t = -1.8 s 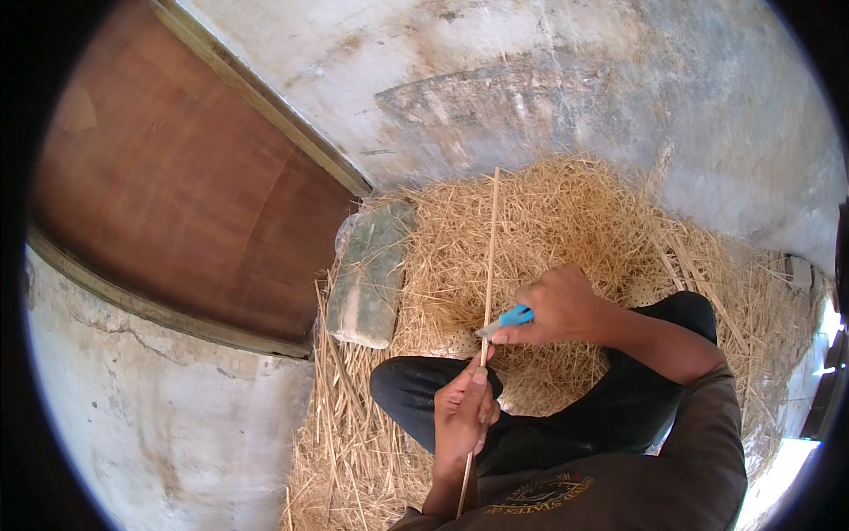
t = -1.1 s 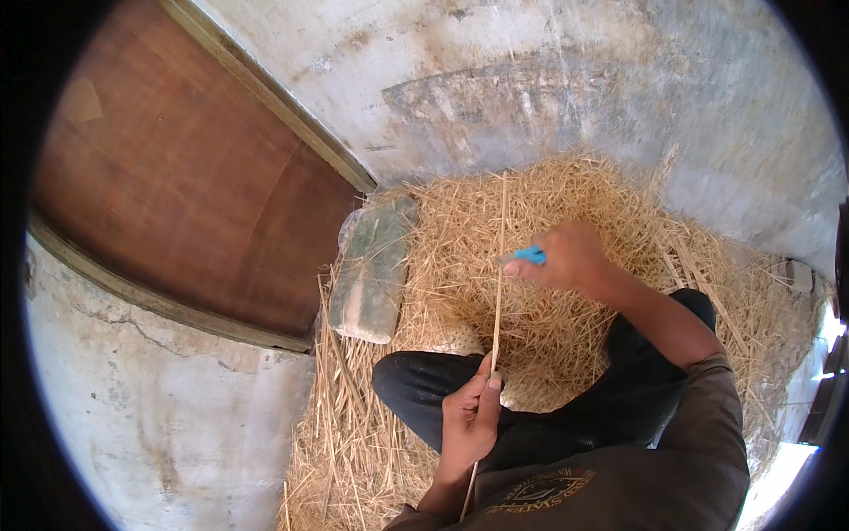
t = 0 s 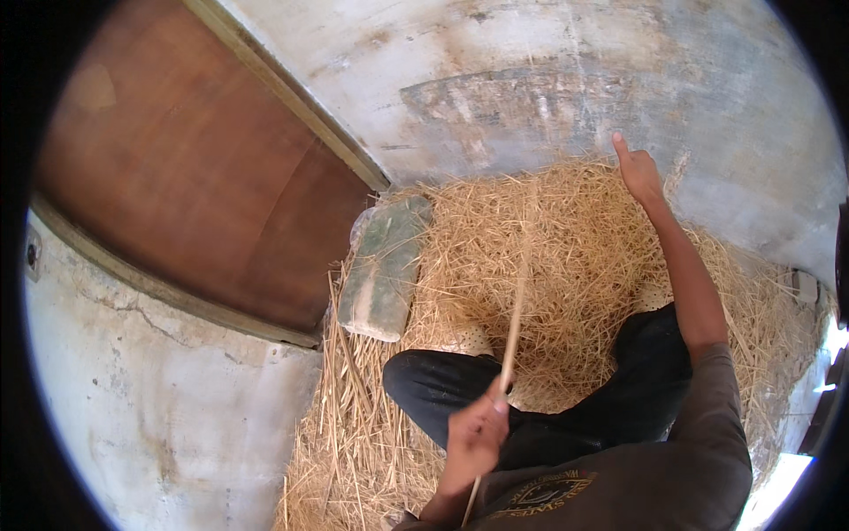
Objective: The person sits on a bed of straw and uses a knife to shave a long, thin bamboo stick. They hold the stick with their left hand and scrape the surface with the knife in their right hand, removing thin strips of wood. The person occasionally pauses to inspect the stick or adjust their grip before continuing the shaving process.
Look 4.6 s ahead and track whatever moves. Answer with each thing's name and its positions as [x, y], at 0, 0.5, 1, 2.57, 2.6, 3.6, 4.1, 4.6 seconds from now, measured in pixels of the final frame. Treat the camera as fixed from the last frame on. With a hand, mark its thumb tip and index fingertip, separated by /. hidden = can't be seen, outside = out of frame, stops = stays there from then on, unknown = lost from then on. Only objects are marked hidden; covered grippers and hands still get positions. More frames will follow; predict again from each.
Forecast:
blue utility knife: [527, 302] [525, 306] [527, 307] [594, 165] [594, 170] [547, 281] [556, 254] [585, 190]
long thin bamboo stick: [515, 325] [497, 307] [506, 307] [519, 305] [509, 304] [523, 282] [530, 295] [542, 325]
left hand: [505, 403]/[508, 377] [491, 354]/[505, 335] [506, 361]/[508, 337] [505, 389]/[515, 368] [500, 382]/[510, 361] [520, 345]/[524, 319] [524, 364]/[529, 336] [520, 411]/[529, 389]
right hand: [604, 144]/[622, 183] [509, 335]/[549, 305] [511, 333]/[552, 303] [570, 159]/[601, 187] [565, 171]/[595, 195] [530, 303]/[567, 280] [533, 278]/[570, 263] [559, 193]/[590, 209]

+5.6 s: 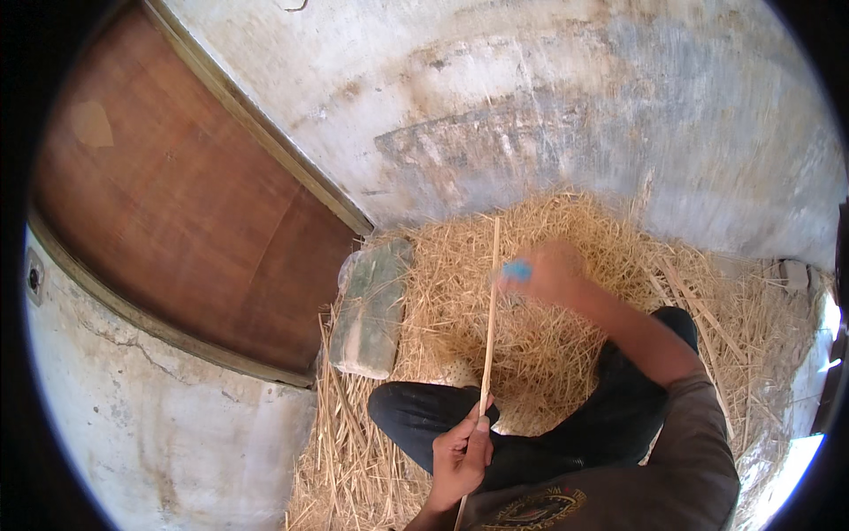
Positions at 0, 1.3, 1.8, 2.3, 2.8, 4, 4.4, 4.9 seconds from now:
blue utility knife: [516, 272] [482, 377] [484, 295] [505, 268] [551, 214] [467, 390] [483, 303] [472, 313]
long thin bamboo stick: [488, 352] [384, 258] [452, 229] [289, 249] [480, 307] [449, 331] [453, 335] [440, 312]
left hand: [486, 422]/[489, 399] [333, 96]/[347, 84] [385, 208]/[406, 205] [338, 287]/[308, 244] [411, 423]/[418, 432] [458, 408]/[453, 398] [455, 412]/[452, 397] [454, 411]/[449, 392]
right hand: [498, 286]/[536, 278] [459, 399]/[461, 393] [452, 317]/[458, 326] [501, 276]/[498, 269] [541, 218]/[537, 205] [456, 397]/[494, 365] [462, 338]/[499, 317] [457, 327]/[495, 307]

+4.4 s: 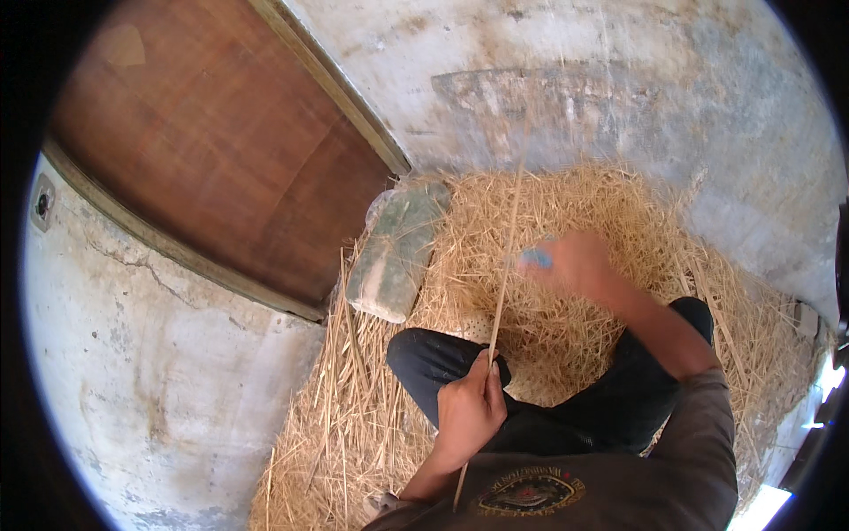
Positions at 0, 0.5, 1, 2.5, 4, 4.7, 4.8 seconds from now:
blue utility knife: [536, 259] [522, 267] [559, 204] [604, 233] [545, 242] [567, 198] [593, 174]
long thin bamboo stick: [503, 285] [493, 259] [524, 253] [486, 245] [516, 263] [531, 270] [549, 265]
left hand: [491, 369]/[489, 352] [490, 367]/[488, 346] [495, 403]/[495, 384] [478, 371]/[498, 368] [506, 363]/[509, 347] [501, 403]/[507, 383] [501, 420]/[508, 398]
right hand: [510, 291]/[547, 277] [506, 279]/[545, 265] [539, 221]/[575, 212] [588, 241]/[623, 247] [521, 269]/[559, 260] [544, 211]/[582, 213] [568, 176]/[601, 190]

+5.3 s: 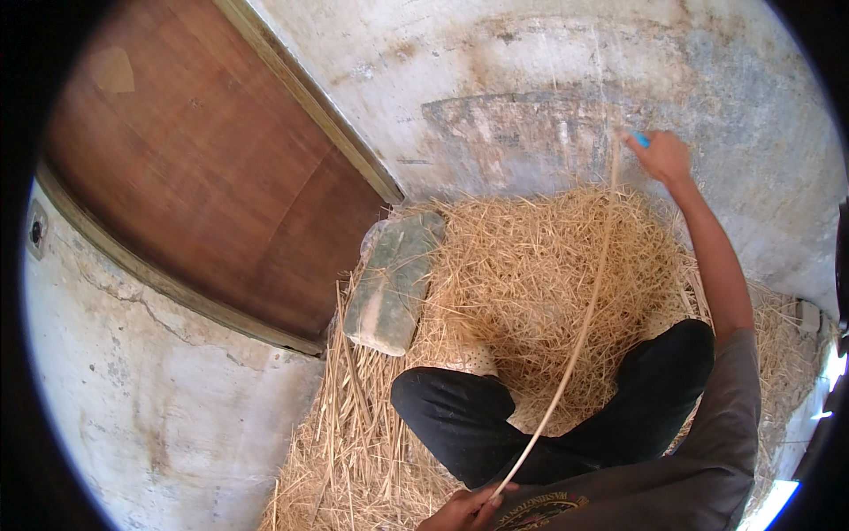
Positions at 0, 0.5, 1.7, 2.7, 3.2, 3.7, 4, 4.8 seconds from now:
blue utility knife: [641, 139] hidden [673, 107] [679, 163] [551, 292] [548, 287] [541, 340] [536, 350]
long thin bamboo stick: [588, 319] [529, 298] [596, 307] [505, 301] [517, 296] [529, 265] [526, 285] [527, 284]
left hand: [497, 498]/[509, 487] [479, 458]/[496, 451] [494, 472]/[502, 461] [469, 469]/[482, 466] [507, 379]/[527, 376] [518, 380]/[533, 377] [503, 381]/[518, 396] [505, 403]/[513, 422]
right hand: [623, 135]/[651, 155] [622, 195]/[653, 223] [651, 94]/[649, 106] [669, 168]/[677, 177] [532, 298]/[540, 306] [526, 305]/[546, 301] [521, 365]/[557, 336] [518, 384]/[552, 340]

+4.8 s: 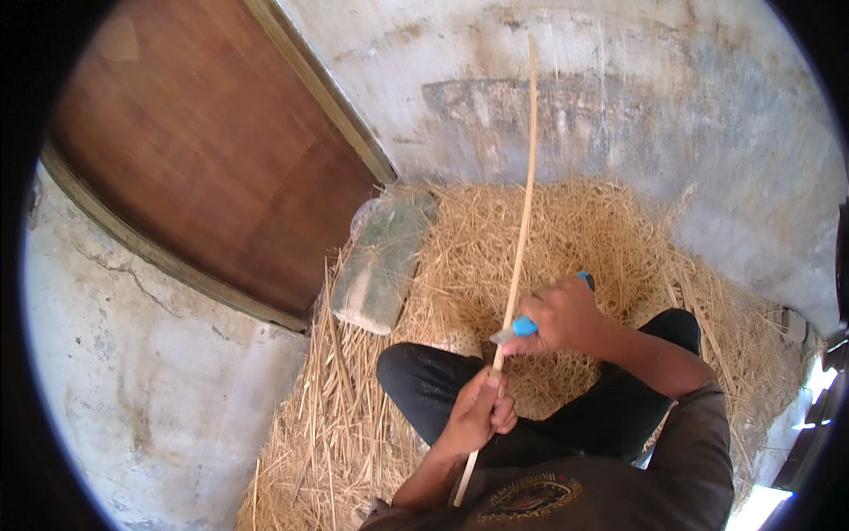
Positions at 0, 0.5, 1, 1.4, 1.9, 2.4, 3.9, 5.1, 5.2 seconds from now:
blue utility knife: [524, 327] [530, 278] [527, 299] [558, 231] [653, 114] [666, 180] [503, 327] [554, 248] [525, 323]
long thin bamboo stick: [519, 259] [502, 265] [516, 269] [524, 268] [577, 297] [477, 292] [471, 273] [524, 278] [517, 281]
left hand: [493, 377]/[500, 397] [473, 391]/[482, 411] [464, 419]/[473, 440] [465, 425]/[472, 448] [456, 475]/[456, 492] [433, 452]/[443, 467] [467, 380]/[479, 398] [482, 403]/[488, 424] [480, 403]/[486, 423]
right hand: [506, 359]/[540, 317] [504, 310]/[546, 288] [509, 304]/[552, 279] [528, 262]/[571, 239] [632, 110]/[657, 127] [658, 179]/[670, 182] [484, 355]/[529, 319] [518, 290]/[565, 282] [511, 326]/[557, 307]

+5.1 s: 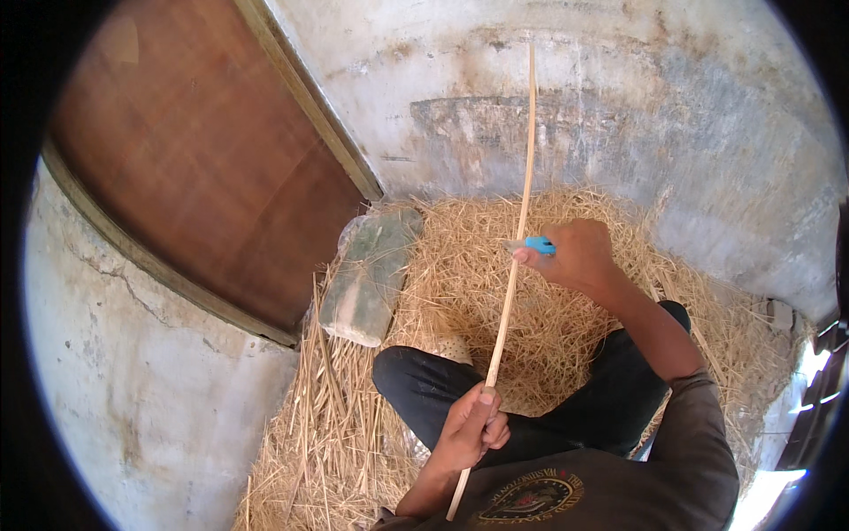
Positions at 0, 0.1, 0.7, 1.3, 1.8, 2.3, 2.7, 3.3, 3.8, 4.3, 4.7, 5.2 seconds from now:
blue utility knife: [539, 246] [516, 316] [528, 288] [539, 279] [544, 289] [615, 203] [649, 162] [679, 364] [665, 453] [672, 425] [679, 404] [697, 453]
long thin bamboo stick: [513, 272] [506, 275] [514, 281] [516, 283] [528, 291] [568, 303] [585, 310] [319, 350] [322, 360] hidden hidden hidden
flat bamboo strip: hidden hidden hidden hidden hidden hidden hidden hidden [684, 379] [684, 379] [687, 364] [713, 376]
left hand: [482, 390]/[489, 411] [479, 391]/[486, 411] [472, 404]/[476, 428] [481, 404]/[487, 428] [480, 426]/[482, 444] [485, 464]/[484, 480] [460, 500]/[470, 509] [324, 443]/[332, 456] [333, 385]/[329, 395] [380, 323]/[388, 342] [370, 327]/[382, 344] [363, 323]/[363, 338]
right hand: [508, 286]/[551, 278] [503, 319]/[545, 301] [512, 293]/[553, 284] [520, 285]/[557, 278] [532, 279]/[568, 277] [591, 198]/[612, 218] [632, 152]/[653, 174] [698, 225]/[704, 252] [667, 446]/[666, 463] [665, 428]/[675, 427] [680, 407]/[681, 408] [687, 449]/[682, 457]

